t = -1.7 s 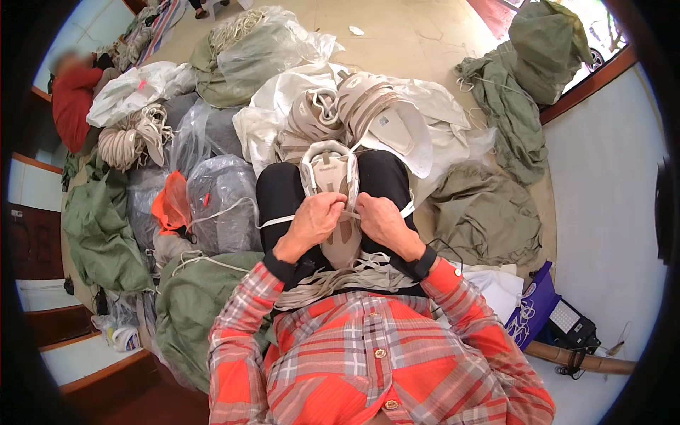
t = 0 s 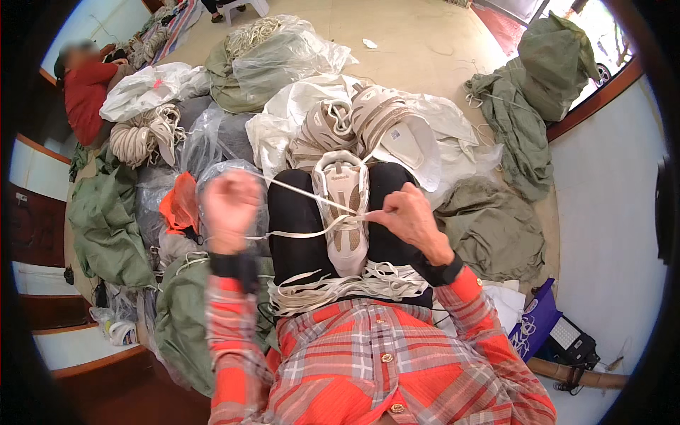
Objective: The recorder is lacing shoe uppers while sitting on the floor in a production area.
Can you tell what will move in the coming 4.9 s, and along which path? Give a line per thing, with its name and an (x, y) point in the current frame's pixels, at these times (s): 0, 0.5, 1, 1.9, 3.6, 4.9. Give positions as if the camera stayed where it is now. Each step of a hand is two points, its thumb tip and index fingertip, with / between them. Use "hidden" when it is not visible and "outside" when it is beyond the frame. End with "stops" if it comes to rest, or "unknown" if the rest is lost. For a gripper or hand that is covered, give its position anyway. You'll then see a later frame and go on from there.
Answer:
flat cream shoelace: (324, 204) (251, 217) (317, 258) (327, 235) (364, 200) (362, 210)
right hand: (372, 215)/(390, 215) (330, 220)/(331, 219) (298, 315)/(294, 310) (338, 217)/(333, 215) (612, 154)/(612, 147) (372, 205)/(370, 193)

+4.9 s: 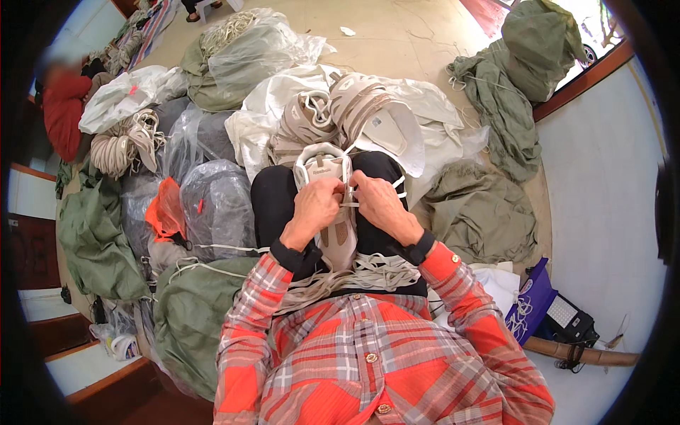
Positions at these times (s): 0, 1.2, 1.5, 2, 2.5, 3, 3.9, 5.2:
flat cream shoelace: (347, 204) (265, 197) (252, 252) (363, 185) (328, 205) (324, 208) (338, 183) (303, 197)
left hand: (335, 194)/(339, 190) (36, 248)/(37, 250) (209, 144)/(219, 134) (330, 167)/(321, 166) (327, 165)/(324, 173) (331, 166)/(335, 170) (345, 196)/(335, 186) (183, 236)/(183, 236)
right hand: (357, 199)/(354, 187) (291, 187)/(286, 186) (325, 7)/(302, 22) (591, 91)/(585, 73) (344, 195)/(342, 188) (334, 195)/(328, 185) (368, 208)/(365, 207) (331, 172)/(332, 168)

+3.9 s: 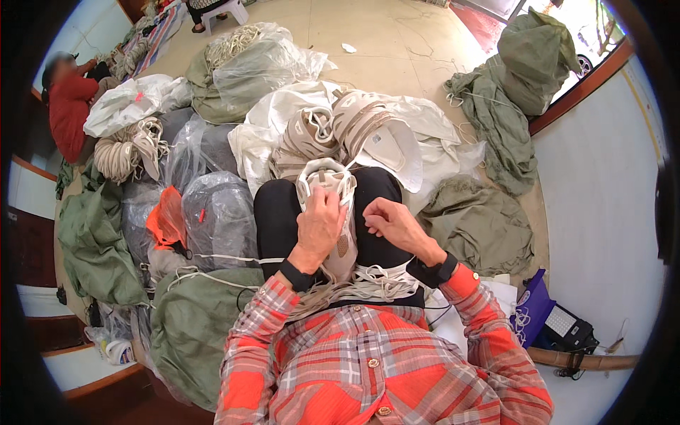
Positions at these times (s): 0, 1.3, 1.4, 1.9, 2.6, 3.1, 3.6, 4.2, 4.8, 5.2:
flat cream shoelace: (338, 197) (304, 210) (297, 213) (308, 236) (312, 230) (314, 230) (317, 231) (321, 203) (338, 198) (327, 216)
left hand: (344, 209)/(335, 199) (185, 244)/(185, 245) (172, 258)/(172, 257) (178, 231)/(184, 229) (290, 205)/(289, 206) (301, 210)/(297, 211) (302, 206)/(297, 212) (297, 217)/(302, 231) (283, 219)/(293, 213) (296, 197)/(311, 182)
right hand: (366, 220)/(364, 220) (332, 186)/(332, 182) (319, 197)/(317, 196) (272, 309)/(272, 303) (312, 199)/(307, 202) (320, 201)/(313, 206) (314, 206)/(313, 209) (386, 133)/(382, 137) (521, 132)/(520, 133) (318, 177)/(320, 166)

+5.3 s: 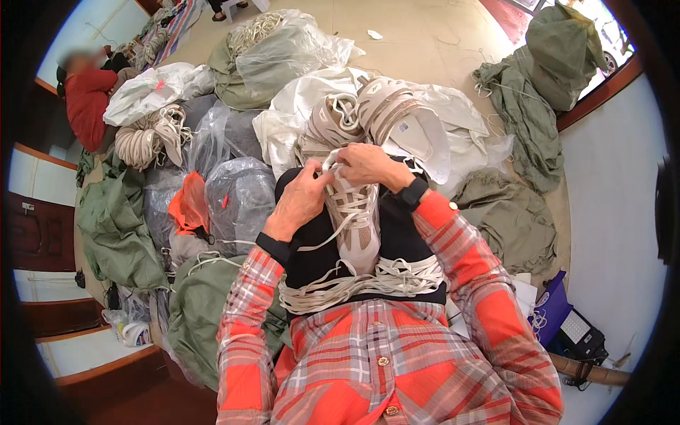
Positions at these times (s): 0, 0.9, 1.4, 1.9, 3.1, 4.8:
flat cream shoelace: (352, 207) (354, 201) (382, 193) (395, 231) (354, 209) (345, 191)
left hand: (320, 190)/(333, 178) (325, 183)/(319, 167) (341, 180)/(339, 164) (381, 229)/(382, 227) (352, 186)/(352, 179) (300, 182)/(298, 168)
right hand: (339, 173)/(344, 162) (387, 158)/(380, 158) (594, 165)/(590, 160) (490, 168)/(485, 156) (370, 191)/(370, 182) (374, 182)/(376, 180)

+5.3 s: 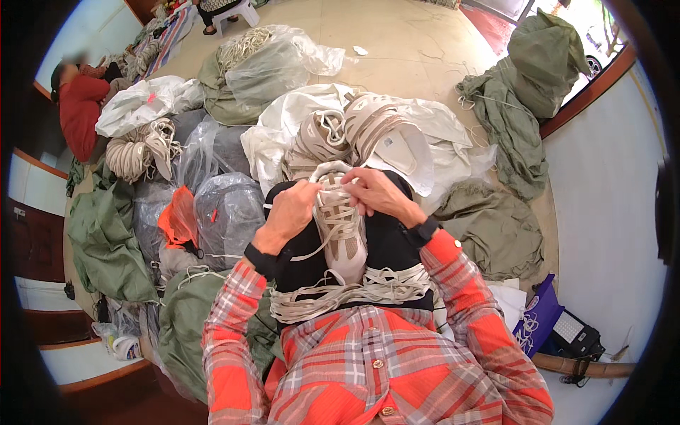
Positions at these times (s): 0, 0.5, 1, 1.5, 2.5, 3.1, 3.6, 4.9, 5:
flat cream shoelace: (338, 209) (318, 212) (301, 213) (321, 238) (329, 220) (321, 203) (332, 198) (330, 215) (286, 247)
left hand: (309, 199)/(318, 188) (309, 211)/(313, 218) (203, 249)/(206, 250) (248, 194)/(250, 187) (316, 193)/(313, 202) (262, 206)/(270, 195) (296, 203)/(295, 194) (286, 227)/(289, 231) (255, 254)/(260, 258)
right hand: (348, 186)/(345, 187) (324, 206)/(333, 215) (324, 205)/(333, 214) (295, 297)/(296, 291) (325, 195)/(324, 192) (337, 169)/(335, 174) (413, 150)/(409, 151) (346, 206)/(340, 204) (305, 242)/(309, 244)

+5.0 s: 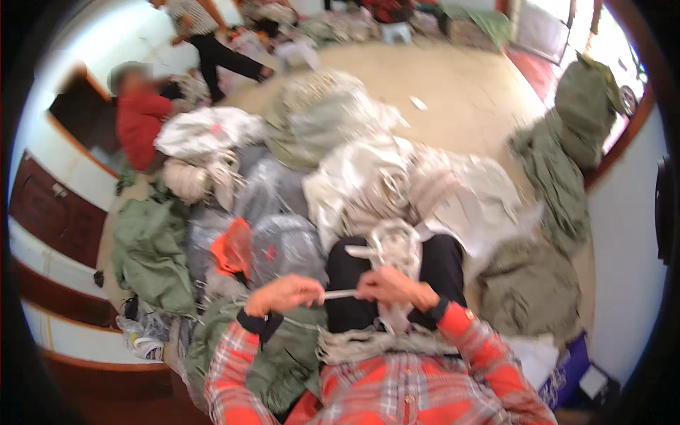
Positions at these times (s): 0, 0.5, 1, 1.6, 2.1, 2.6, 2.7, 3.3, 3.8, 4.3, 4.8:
flat cream shoelace: (345, 293) (315, 309) (285, 365) (390, 281) (388, 278) (389, 275) (388, 269) (397, 266) (404, 275) stops
left hand: (315, 296)/(318, 299) (179, 353)/(177, 352) (192, 288)/(194, 283) (380, 281)/(376, 284) (377, 278)/(373, 281) (384, 281)/(380, 281) (386, 283)/(381, 277) (382, 278)/(377, 283) (379, 282)/(382, 275) (383, 276)/(383, 269) (400, 278)/(401, 268)
right hand: (364, 291)/(367, 293) (373, 281)/(373, 280) (348, 384)/(338, 380) (395, 290)/(393, 281) (395, 281)/(387, 277) (393, 278)/(393, 280) (396, 277)/(398, 273) (436, 236)/(427, 233) (639, 231)/(637, 231) (448, 257)/(447, 252) (421, 275)/(422, 274)

